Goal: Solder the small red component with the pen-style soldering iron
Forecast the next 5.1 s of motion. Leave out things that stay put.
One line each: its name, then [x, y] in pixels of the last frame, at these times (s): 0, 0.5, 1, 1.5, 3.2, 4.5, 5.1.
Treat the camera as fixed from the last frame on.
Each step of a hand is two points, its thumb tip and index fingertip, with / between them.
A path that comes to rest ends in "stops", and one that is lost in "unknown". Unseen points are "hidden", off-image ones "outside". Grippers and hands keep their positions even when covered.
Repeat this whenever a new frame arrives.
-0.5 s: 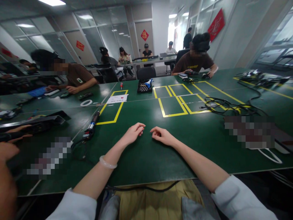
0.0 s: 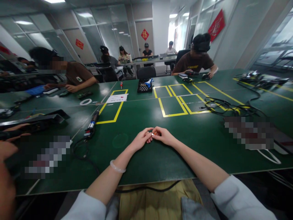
pen-style corded soldering iron: [92, 122] [92, 122] [92, 122] [92, 122] [95, 122] [152, 123] [148, 121]
left hand: [152, 133]/[154, 129] [152, 132]/[153, 136] [153, 134]/[153, 134] [153, 134]/[152, 133] [100, 134]/[94, 129] [152, 138]/[150, 125] [146, 134]/[143, 124]

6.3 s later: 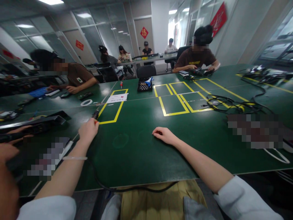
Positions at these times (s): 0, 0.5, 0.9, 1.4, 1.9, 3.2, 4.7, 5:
pen-style corded soldering iron: [94, 117] [94, 117] [94, 117] [94, 117] [94, 117] [94, 117] [143, 122] [151, 122]
left hand: [102, 123]/[99, 123] [153, 135]/[154, 126] [150, 133]/[152, 133] [152, 137]/[152, 134] [152, 137]/[151, 134] [151, 136]/[151, 133] [146, 135]/[143, 123] [153, 137]/[150, 124]

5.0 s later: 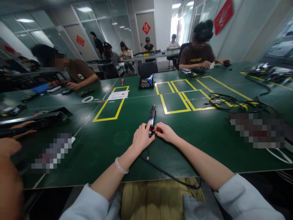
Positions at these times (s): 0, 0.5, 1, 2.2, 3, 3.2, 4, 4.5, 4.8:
pen-style corded soldering iron: [152, 120] [152, 119] [141, 118] [94, 120] stops
left hand: [154, 135]/[151, 122] [155, 133]/[151, 121] [140, 131]/[136, 121] [118, 118]/[118, 118] [150, 132]/[153, 127] [150, 133]/[151, 132] [151, 136]/[150, 133] [137, 126]/[138, 125] [102, 127]/[93, 121]

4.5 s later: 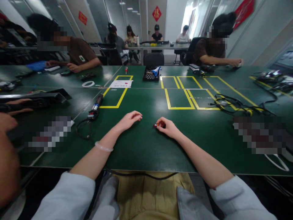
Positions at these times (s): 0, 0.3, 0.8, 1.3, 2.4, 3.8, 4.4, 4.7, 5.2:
pen-style corded soldering iron: [96, 106] [98, 104] [101, 106] [139, 111] [155, 113] [99, 104] stops
left hand: [141, 117]/[142, 116] [104, 114]/[94, 106] [104, 118]/[98, 111] [142, 125]/[139, 115] [158, 127]/[154, 116] [101, 113]/[93, 107] [120, 109]/[119, 108] [155, 123]/[157, 118] [153, 123]/[155, 122]

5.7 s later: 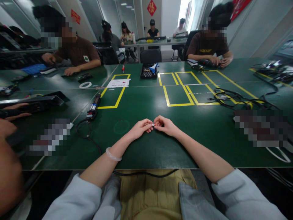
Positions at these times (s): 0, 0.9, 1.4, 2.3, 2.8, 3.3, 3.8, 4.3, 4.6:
pen-style corded soldering iron: [95, 106] [95, 106] [95, 106] [103, 107] [146, 113] [153, 113] [152, 112] [112, 108] [95, 106]
left hand: [153, 125]/[153, 126] [154, 128]/[152, 125] [140, 120]/[141, 114] [109, 118]/[104, 111] [148, 127]/[147, 114] [154, 128]/[152, 115] [153, 124]/[150, 113] [114, 118]/[109, 110] [98, 115]/[90, 110]

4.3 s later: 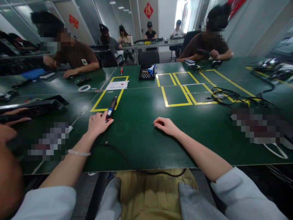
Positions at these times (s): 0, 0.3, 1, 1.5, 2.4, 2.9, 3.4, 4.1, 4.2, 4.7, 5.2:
pen-style corded soldering iron: [110, 110] [94, 109] [91, 109] [91, 109] [91, 109] [91, 109] [91, 109] [106, 111] [108, 111] [142, 113] [146, 113]
left hand: [113, 120]/[107, 112] [97, 117]/[89, 113] [140, 116]/[143, 115] [150, 121]/[152, 122] [152, 128]/[151, 125] [151, 129]/[151, 125] [124, 116]/[124, 112] unknown

